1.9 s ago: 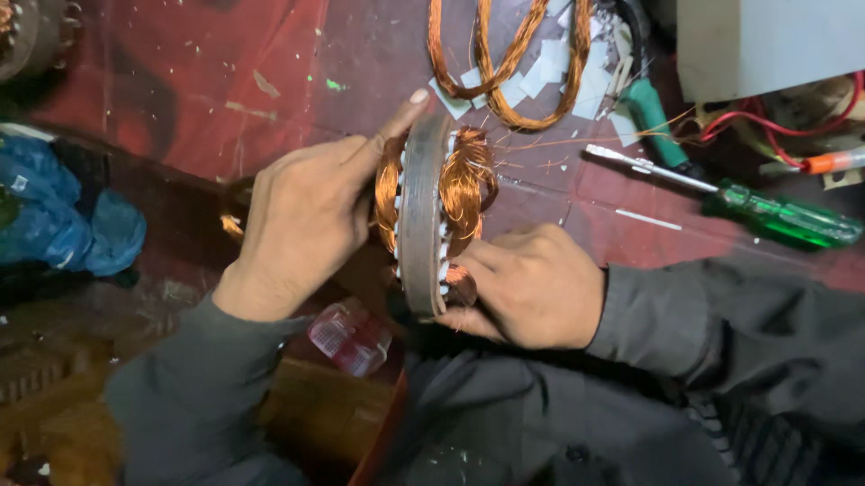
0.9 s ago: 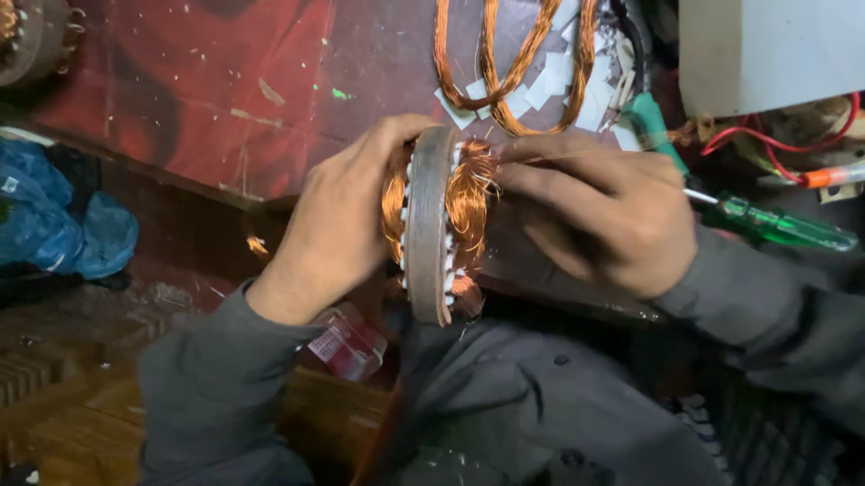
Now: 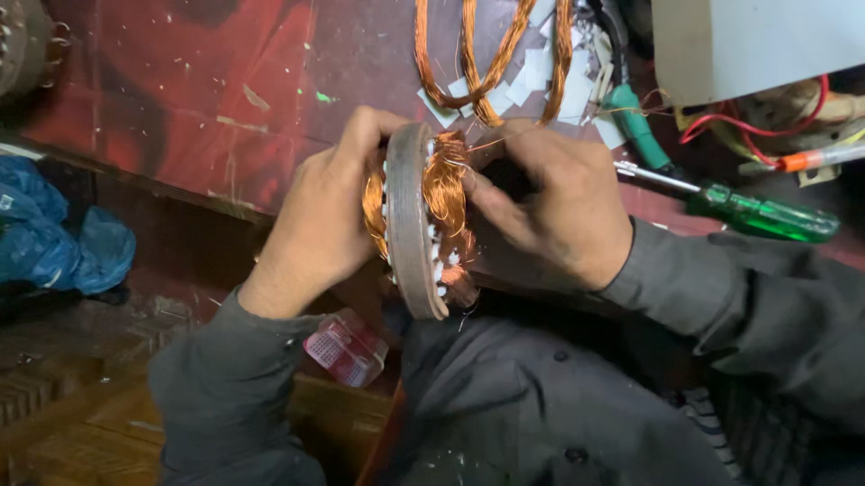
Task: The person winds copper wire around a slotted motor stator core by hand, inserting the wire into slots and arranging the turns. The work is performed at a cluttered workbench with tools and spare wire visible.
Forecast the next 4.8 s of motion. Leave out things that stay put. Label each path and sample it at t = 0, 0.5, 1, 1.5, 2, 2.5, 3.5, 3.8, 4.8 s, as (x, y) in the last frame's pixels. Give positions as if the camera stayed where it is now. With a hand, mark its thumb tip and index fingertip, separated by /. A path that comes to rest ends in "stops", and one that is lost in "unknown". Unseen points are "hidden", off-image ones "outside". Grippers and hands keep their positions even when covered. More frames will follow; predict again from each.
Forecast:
stator core with copper windings: (419, 220) (423, 219) (409, 230) (414, 231) (411, 223) (409, 219) (437, 247) (451, 250) (458, 225)
left hand: (411, 201)/(400, 134) (407, 194)/(402, 133) (403, 195)/(412, 116) (407, 194)/(418, 111) (396, 227)/(394, 111) (389, 196)/(394, 105) (443, 271)/(411, 219) (419, 283)/(413, 259) (392, 228)/(386, 218)
right hand: (467, 183)/(490, 154) (494, 204)/(478, 166) (472, 187)/(474, 162) (472, 202)/(471, 179) (471, 193)/(472, 170) (463, 194)/(455, 159) (470, 349)/(466, 291) (491, 344)/(497, 291) (474, 339)/(488, 279)

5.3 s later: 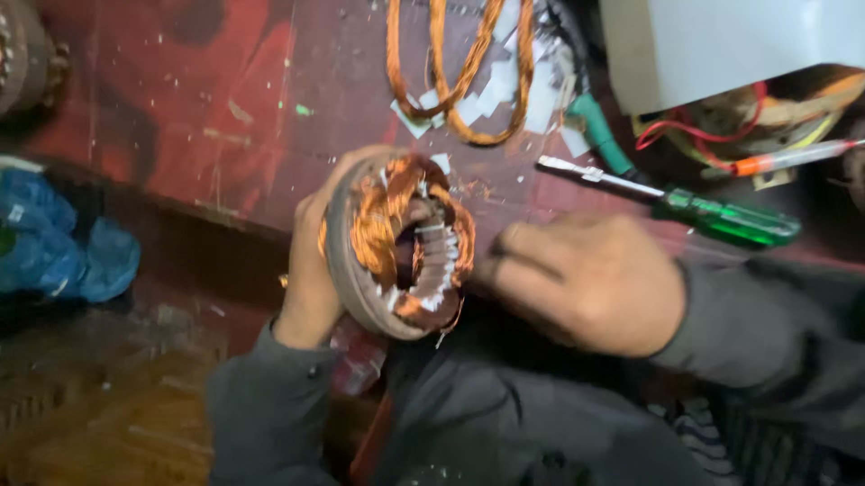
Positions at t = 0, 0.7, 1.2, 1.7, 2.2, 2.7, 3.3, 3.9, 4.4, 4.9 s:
stator core with copper windings: (397, 246) (397, 221) (404, 218) (405, 215) (394, 227) (391, 218) (398, 216) stops
left hand: (406, 205)/(396, 155) (396, 191)/(385, 146) (384, 190)/(382, 136) (382, 187)/(386, 154) (392, 203)/(376, 138) (390, 201)/(378, 138) (393, 202)/(384, 126) (408, 203)/(393, 132) (397, 201)/(382, 127) (397, 200)/(384, 132)
right hand: (512, 298)/(490, 254) (555, 145)/(524, 35) (578, 89)/outside (554, 118)/(512, 66) (553, 259)/(496, 230) (538, 112)/(538, 76) (528, 191)/(499, 158) (573, 184)/(526, 143) (551, 134)/(516, 98) (584, 150)/(573, 121)

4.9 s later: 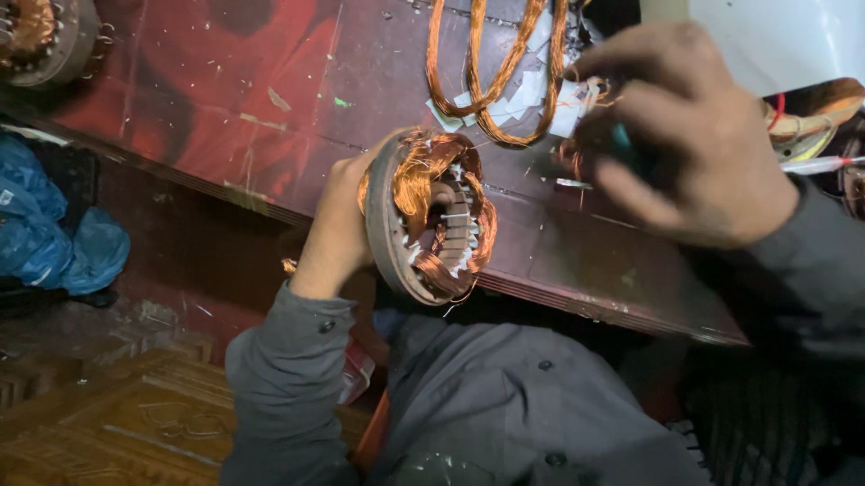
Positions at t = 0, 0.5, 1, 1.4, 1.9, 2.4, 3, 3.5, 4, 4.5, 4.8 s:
stator core with copper windings: (428, 216) (436, 221) (433, 224) (455, 220) (447, 200) (452, 217) (460, 220) (459, 235) (441, 233) (449, 214) (450, 223)
loose copper wire coil: (289, 266) (289, 266) (289, 266) (289, 266) (289, 266) (289, 266) (289, 266) (289, 266) (333, 226) (334, 222) (334, 259)
left hand: (428, 200)/(423, 137) (440, 197)/(451, 133) (450, 209)/(450, 131) (439, 199)/(456, 125) (428, 189)/(437, 131) (439, 201)/(445, 135) (409, 192)/(426, 128) (421, 274)/(427, 241) (410, 276)/(409, 262) (399, 264)/(414, 241) (405, 277)/(413, 236)
right hand: (611, 163)/(605, 135) (599, 211)/(573, 188) (466, 209)/(483, 172) (491, 199)/(478, 181) (506, 220)/(509, 181) (514, 240)/(498, 199) (478, 351)/(480, 269) (472, 328)/(474, 262) (471, 328)/(481, 281) (472, 309)/(482, 256) (469, 324)/(463, 251)

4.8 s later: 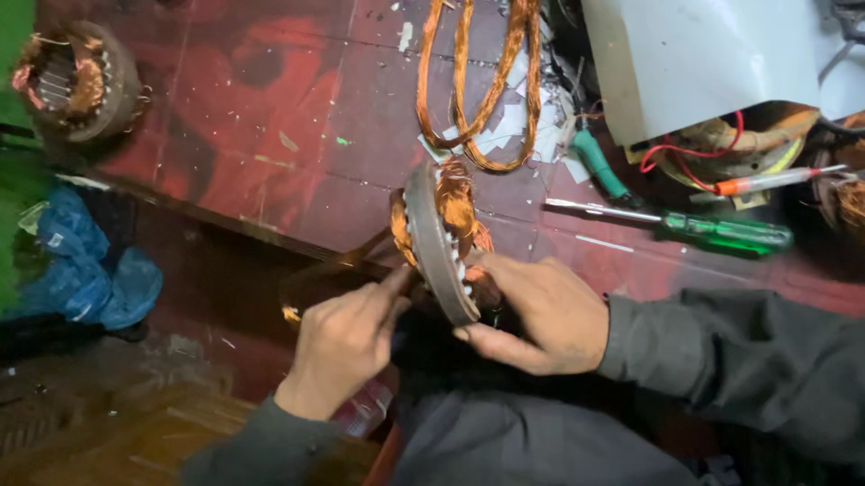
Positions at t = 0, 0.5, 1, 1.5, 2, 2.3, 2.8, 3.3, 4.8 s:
stator core with copper windings: (441, 243) (433, 245) (435, 259) (447, 244) (445, 242) (447, 236) (453, 241) (463, 220) (468, 222)
loose copper wire coil: (331, 277) (331, 282) (327, 290) (335, 270) (324, 266) (392, 288) (407, 234) (400, 209) hidden
left hand: (404, 297)/(408, 257) (353, 331)/(363, 294) (327, 339)/(332, 303) (397, 305)/(414, 261) (363, 307)/(368, 285) (371, 347)/(379, 350) (418, 245)/(423, 228) (408, 226)/(423, 202) (423, 248)/(424, 222)
right hand: (465, 336)/(454, 268) (470, 355)/(457, 277) (475, 360)/(466, 289) (472, 344)/(465, 264) (474, 348)/(467, 279) (473, 346)/(464, 281) (520, 333)/(470, 278) (448, 248)/(423, 205) (489, 231)/(490, 172)

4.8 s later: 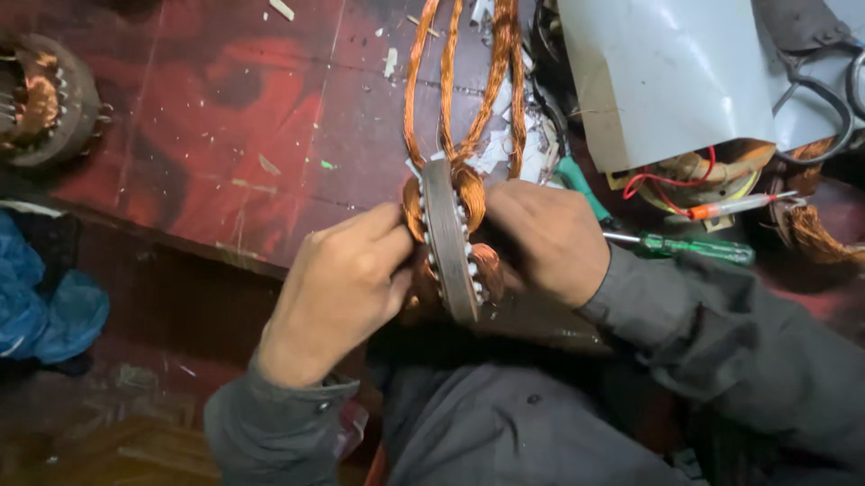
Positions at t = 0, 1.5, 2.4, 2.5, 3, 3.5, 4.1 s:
stator core with copper windings: (449, 239) (413, 223) (428, 233) (423, 226) (433, 229) (439, 233) (449, 229)
loose copper wire coil: hidden (452, 241) (466, 243) (462, 240) (467, 236) (472, 245) (483, 233)
left hand: (406, 264)/(408, 239) (429, 236)/(415, 210) (435, 228)/(426, 193) (431, 226)/(424, 194) (430, 229)/(434, 184) (443, 222)/(438, 177) (425, 229)/(431, 164)
right hand: (468, 247)/(468, 192) (467, 222)/(470, 196) (476, 217)/(484, 181) (477, 220)/(484, 188) (484, 223)/(482, 187) (504, 239)/(466, 202) (503, 223)/(510, 209)

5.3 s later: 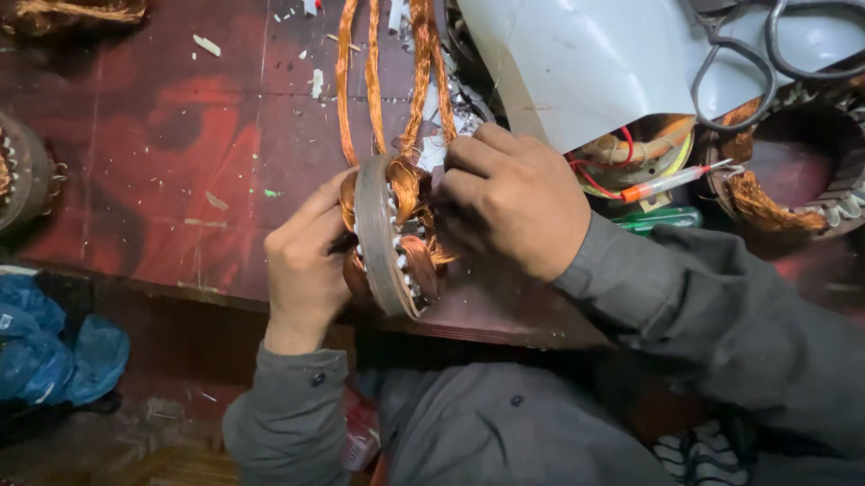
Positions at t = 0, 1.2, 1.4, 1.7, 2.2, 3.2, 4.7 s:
stator core with copper windings: (391, 236) (378, 239) (380, 245) (373, 251) (385, 255) (381, 249) (386, 255)
loose copper wire coil: (432, 236) (418, 246) (419, 249) (413, 257) (430, 261) stops
left hand: (379, 222)/(370, 185) (370, 237)/(360, 199) (364, 231)/(356, 194) (380, 239)/(359, 204) (370, 241)/(357, 202) (376, 245)/(365, 200) (372, 242)/(367, 202)
right hand: (451, 219)/(452, 192) (436, 234)/(421, 207) (434, 241)/(419, 205) (435, 244)/(410, 204) (426, 243)/(425, 213) (437, 243)/(430, 222) (436, 250)/(428, 214)

